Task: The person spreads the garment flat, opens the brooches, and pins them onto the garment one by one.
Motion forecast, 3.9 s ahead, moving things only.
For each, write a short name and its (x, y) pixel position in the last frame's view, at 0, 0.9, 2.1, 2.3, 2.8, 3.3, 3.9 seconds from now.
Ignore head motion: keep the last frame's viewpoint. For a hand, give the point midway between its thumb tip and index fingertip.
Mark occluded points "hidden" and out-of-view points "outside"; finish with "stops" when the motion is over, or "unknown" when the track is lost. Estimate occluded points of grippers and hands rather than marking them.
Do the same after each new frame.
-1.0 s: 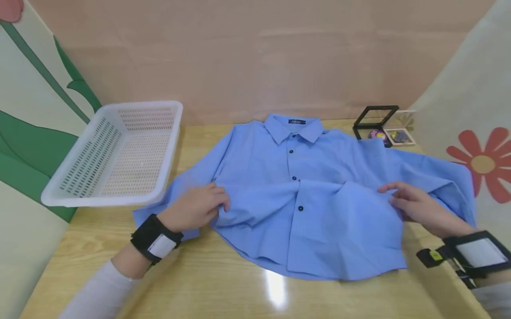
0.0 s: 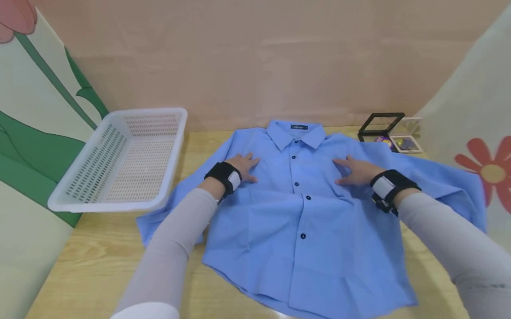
light blue button-up shirt: (303, 213) (293, 210) (294, 208) (295, 207) (294, 208) (286, 211) (287, 212)
left hand: (272, 169) (268, 158) (275, 144) (272, 146) (262, 200) (251, 207) (242, 195)
right hand: (347, 170) (328, 152) (313, 144) (320, 147) (348, 193) (352, 196) (408, 190)

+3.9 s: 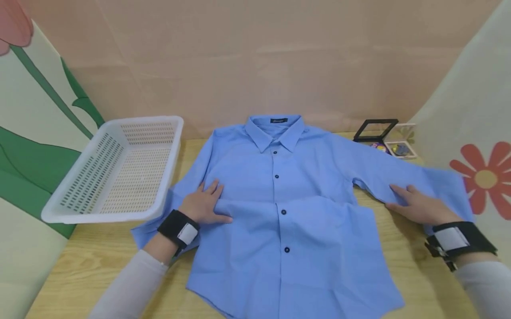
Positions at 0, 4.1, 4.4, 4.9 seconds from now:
left hand: (240, 202) (249, 213) (248, 214) (254, 215)
right hand: (402, 194) (460, 220) (450, 209) (431, 205)

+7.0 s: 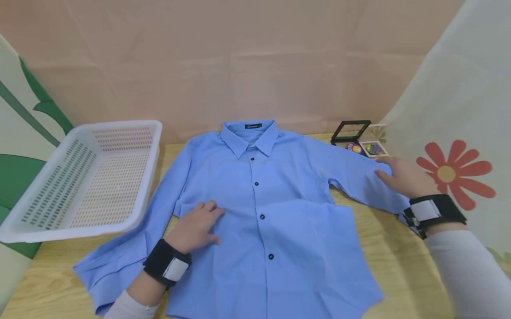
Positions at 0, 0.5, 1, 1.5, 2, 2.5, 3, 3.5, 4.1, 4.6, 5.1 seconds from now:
round purple and yellow brooch: (354, 148) (354, 148) (354, 148) (354, 148) hidden hidden hidden (354, 138) (352, 138) (336, 146) (325, 147)
right hand: (388, 167) (382, 149) (373, 143) (369, 143) (363, 148) (363, 148) (361, 149) (366, 143) (360, 137) (346, 144) (332, 145)

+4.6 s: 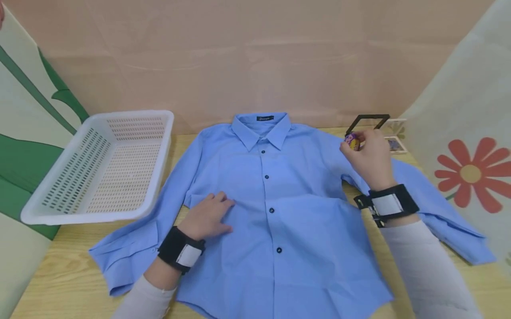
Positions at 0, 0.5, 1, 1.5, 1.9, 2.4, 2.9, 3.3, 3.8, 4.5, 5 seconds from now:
round purple and yellow brooch: (352, 142) (340, 143) (310, 156) (280, 175) (272, 178) (266, 178) (263, 177) (265, 175) (263, 172) (263, 164) (263, 165)
left hand: (247, 216) (247, 215) (263, 201) (285, 193) (280, 188) (274, 184) (270, 179) (271, 173) (268, 171) (274, 167) (276, 171)
right hand: (362, 139) (349, 141) (318, 153) (290, 172) (281, 176) (287, 174) (285, 179) (286, 177) (282, 171) stops

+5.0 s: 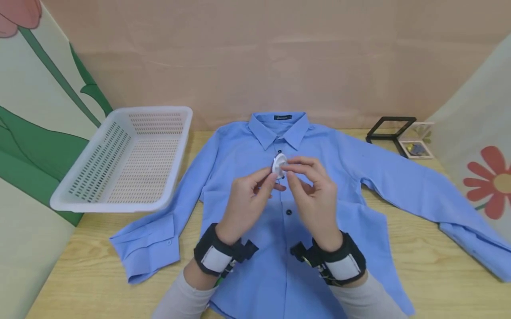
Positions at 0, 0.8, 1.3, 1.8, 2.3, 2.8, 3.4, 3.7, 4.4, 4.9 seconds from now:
round purple and yellow brooch: (279, 165) (289, 172) (297, 177) (302, 184) (302, 185) (299, 182) (298, 179) (298, 178) (292, 178) (262, 163)
left hand: (293, 171) (297, 178) (302, 187) (305, 194) (304, 195) (302, 194) (302, 186) (305, 179) (307, 180) (278, 165)
right hand: (299, 170) (309, 164) (313, 175) (316, 181) (314, 182) (311, 180) (313, 174) (317, 172) (307, 175) (318, 159)

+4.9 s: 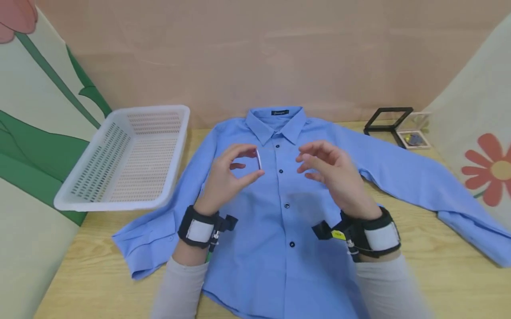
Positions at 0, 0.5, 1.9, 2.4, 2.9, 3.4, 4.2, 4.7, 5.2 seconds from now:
round purple and yellow brooch: (258, 159) (245, 149) (248, 143) (251, 144) stops
left hand: (274, 161) (263, 150) (269, 145) (271, 147) (271, 149) (273, 148) stops
right hand: (312, 153) (299, 128) (277, 151) stops

